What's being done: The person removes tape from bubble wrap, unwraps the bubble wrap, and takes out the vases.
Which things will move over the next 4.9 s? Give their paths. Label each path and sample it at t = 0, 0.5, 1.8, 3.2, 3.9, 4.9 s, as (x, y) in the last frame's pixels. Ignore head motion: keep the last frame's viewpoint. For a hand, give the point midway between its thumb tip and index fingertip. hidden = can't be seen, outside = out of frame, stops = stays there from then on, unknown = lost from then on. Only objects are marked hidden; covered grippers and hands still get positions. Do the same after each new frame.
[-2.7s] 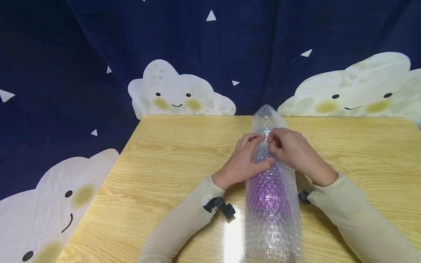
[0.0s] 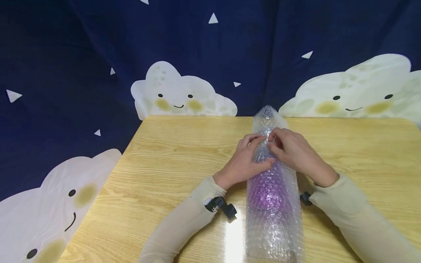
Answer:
right hand: (271, 143) (271, 143) (275, 145) (286, 161) (287, 174) (288, 179)

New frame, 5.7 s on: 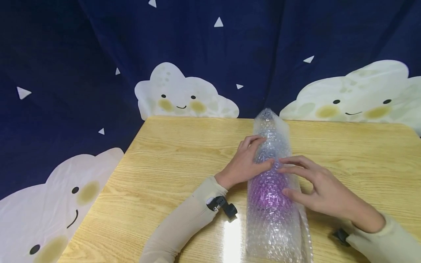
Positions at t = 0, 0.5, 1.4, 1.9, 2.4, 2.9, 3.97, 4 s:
right hand: (281, 182) (283, 183) (284, 196) (294, 212) stops

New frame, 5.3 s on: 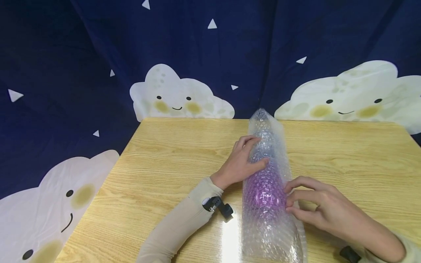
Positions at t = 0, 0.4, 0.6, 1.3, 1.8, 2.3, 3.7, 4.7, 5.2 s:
right hand: (288, 211) (286, 211) (286, 211) (289, 211) (291, 212) (294, 211) (294, 202) (298, 184) (300, 179)

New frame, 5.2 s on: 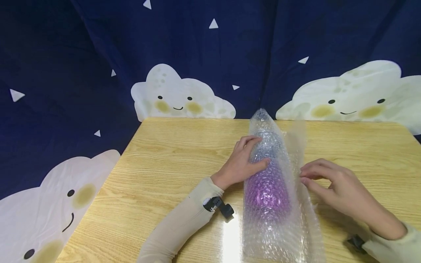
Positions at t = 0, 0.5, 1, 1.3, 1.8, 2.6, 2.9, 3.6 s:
right hand: (302, 180) (305, 180) (307, 179) (309, 178) (310, 178) (314, 178) (314, 179) (316, 175)

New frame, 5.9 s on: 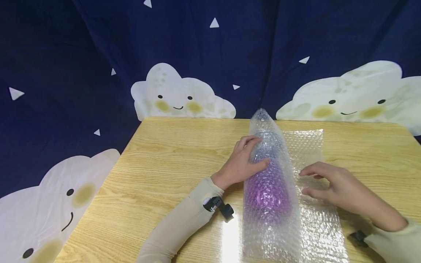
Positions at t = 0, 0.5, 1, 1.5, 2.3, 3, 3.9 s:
right hand: (302, 184) (300, 186) (300, 188) (299, 192) (297, 195) stops

